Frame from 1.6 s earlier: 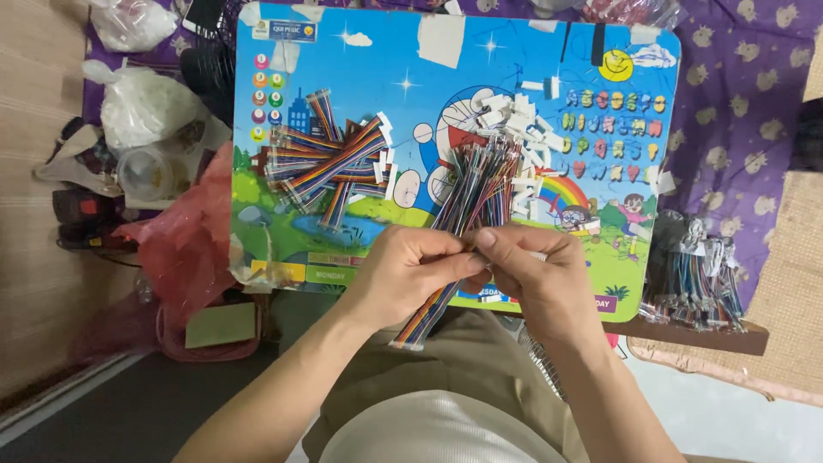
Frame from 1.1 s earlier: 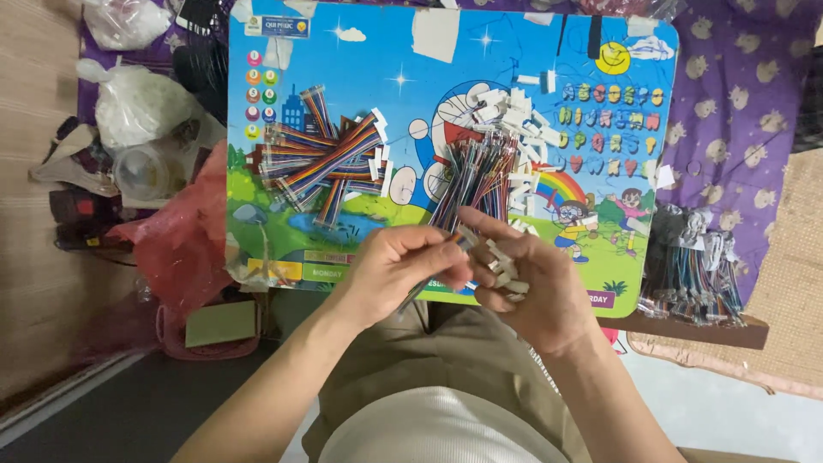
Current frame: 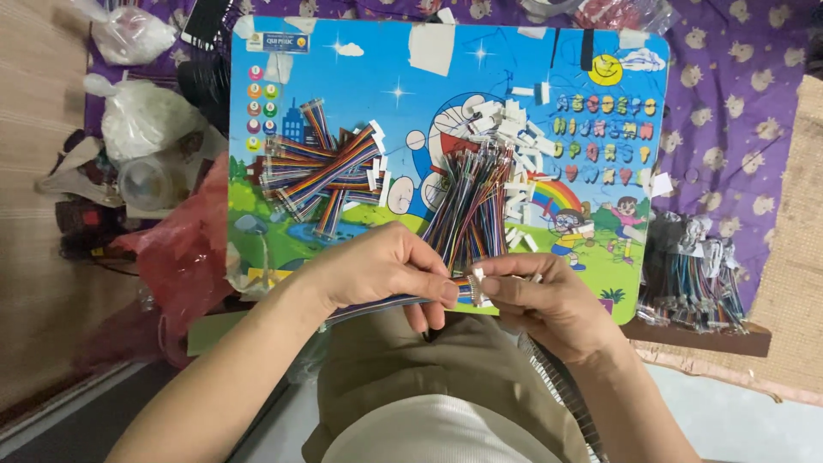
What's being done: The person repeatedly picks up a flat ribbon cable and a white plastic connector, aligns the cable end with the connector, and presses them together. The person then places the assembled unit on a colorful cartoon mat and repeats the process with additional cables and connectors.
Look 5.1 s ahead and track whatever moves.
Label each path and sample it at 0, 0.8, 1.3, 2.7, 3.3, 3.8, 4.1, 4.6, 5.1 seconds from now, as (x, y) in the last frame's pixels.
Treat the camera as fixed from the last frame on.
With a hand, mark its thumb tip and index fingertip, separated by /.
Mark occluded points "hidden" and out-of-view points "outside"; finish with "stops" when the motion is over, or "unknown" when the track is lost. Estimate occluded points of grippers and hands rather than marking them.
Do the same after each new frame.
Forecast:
rainbow ribbon cable: (396, 300) (395, 300) (390, 298) (392, 300) (398, 294) (404, 293) (409, 294) (413, 296) (403, 309)
handful of white connectors: (530, 279) (529, 280) (521, 284) (521, 285) (527, 283) (512, 306) (512, 310) (516, 317) (529, 290)
left hand: (459, 299)/(454, 307) (458, 299)/(456, 310) (449, 299)/(448, 307) (452, 298)/(451, 306) (457, 294)/(460, 302) (467, 285)/(468, 294) (467, 290)/(469, 299) (466, 288)/(469, 294) (466, 306)/(467, 313)
right hand: (486, 289)/(472, 273) (491, 291)/(474, 274) (485, 293)/(470, 278) (482, 292)/(469, 271) (490, 293)/(475, 272) (494, 278)/(476, 274) (494, 281)/(477, 278) (494, 283)/(484, 291) (491, 295)/(477, 266)

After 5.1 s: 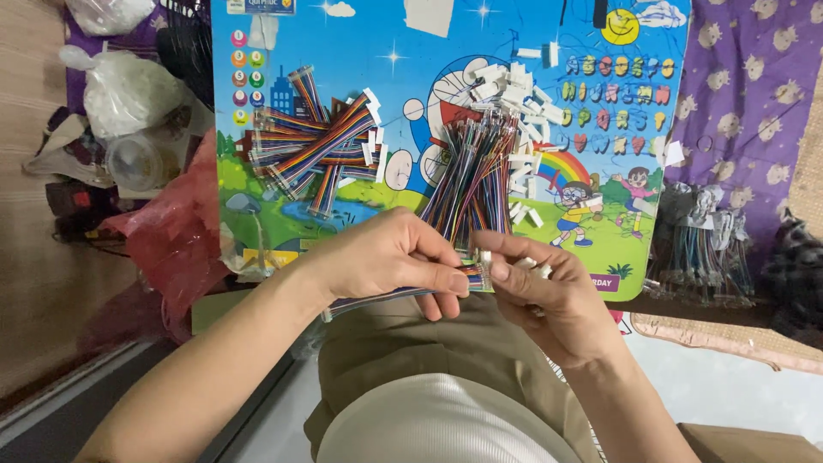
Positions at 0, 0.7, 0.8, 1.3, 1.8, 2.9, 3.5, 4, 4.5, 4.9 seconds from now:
rainbow ribbon cable: (400, 292) (393, 284) (392, 285) (392, 285) (390, 289) (394, 292) (405, 290) (453, 270) (443, 258) (333, 139)
white plastic connector: (486, 266) (485, 271) (486, 272) (486, 276) (483, 279) (483, 272) (478, 273) (474, 268) (471, 257) (370, 99)
handful of white connectors: (534, 269) (540, 276) (540, 276) (539, 278) (533, 277) (536, 277) (527, 283) (520, 282) (517, 277) (527, 277)
left hand: (466, 288)/(468, 295) (459, 285)/(462, 290) (462, 286)/(462, 292) (462, 288)/(462, 295) (458, 289)/(455, 298) (454, 286)/(455, 295) (447, 282)/(453, 300) (450, 274)/(442, 301) (450, 265)/(437, 294) (375, 151)/(374, 124)
right hand: (493, 275)/(479, 245) (496, 280)/(479, 255) (496, 279)/(479, 255) (498, 285)/(482, 258) (496, 286)/(480, 262) (487, 282)/(484, 264) (475, 280)/(479, 268) (469, 280)/(472, 268) (465, 264)/(466, 251) (538, 218)/(507, 242)

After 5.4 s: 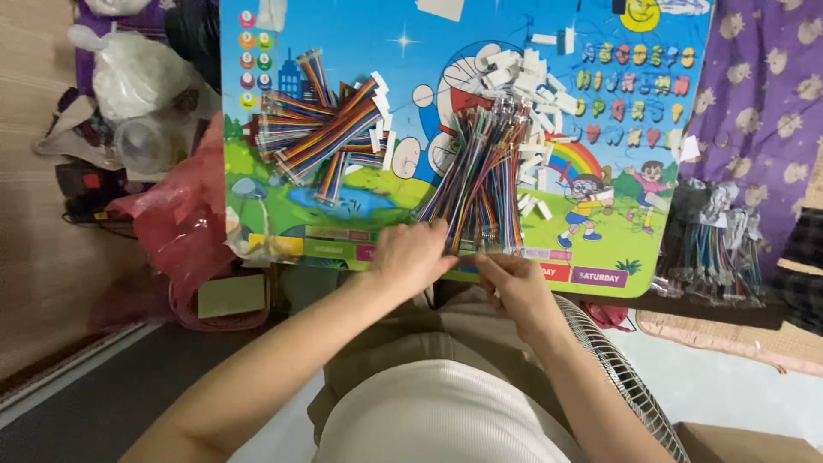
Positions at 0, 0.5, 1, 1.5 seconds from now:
rainbow ribbon cable: hidden hidden (511, 184) (548, 193)
small bunch of ribbon cables: (450, 177) (450, 177) (461, 158) (442, 167)
left hand: (454, 266)/(436, 243) (467, 254)/(465, 252) (473, 211)/(464, 183) (458, 177)/(442, 167)
right hand: (477, 253)/(475, 279) (507, 244)/(522, 234) (506, 240)/(523, 239) (558, 246)/(555, 261)

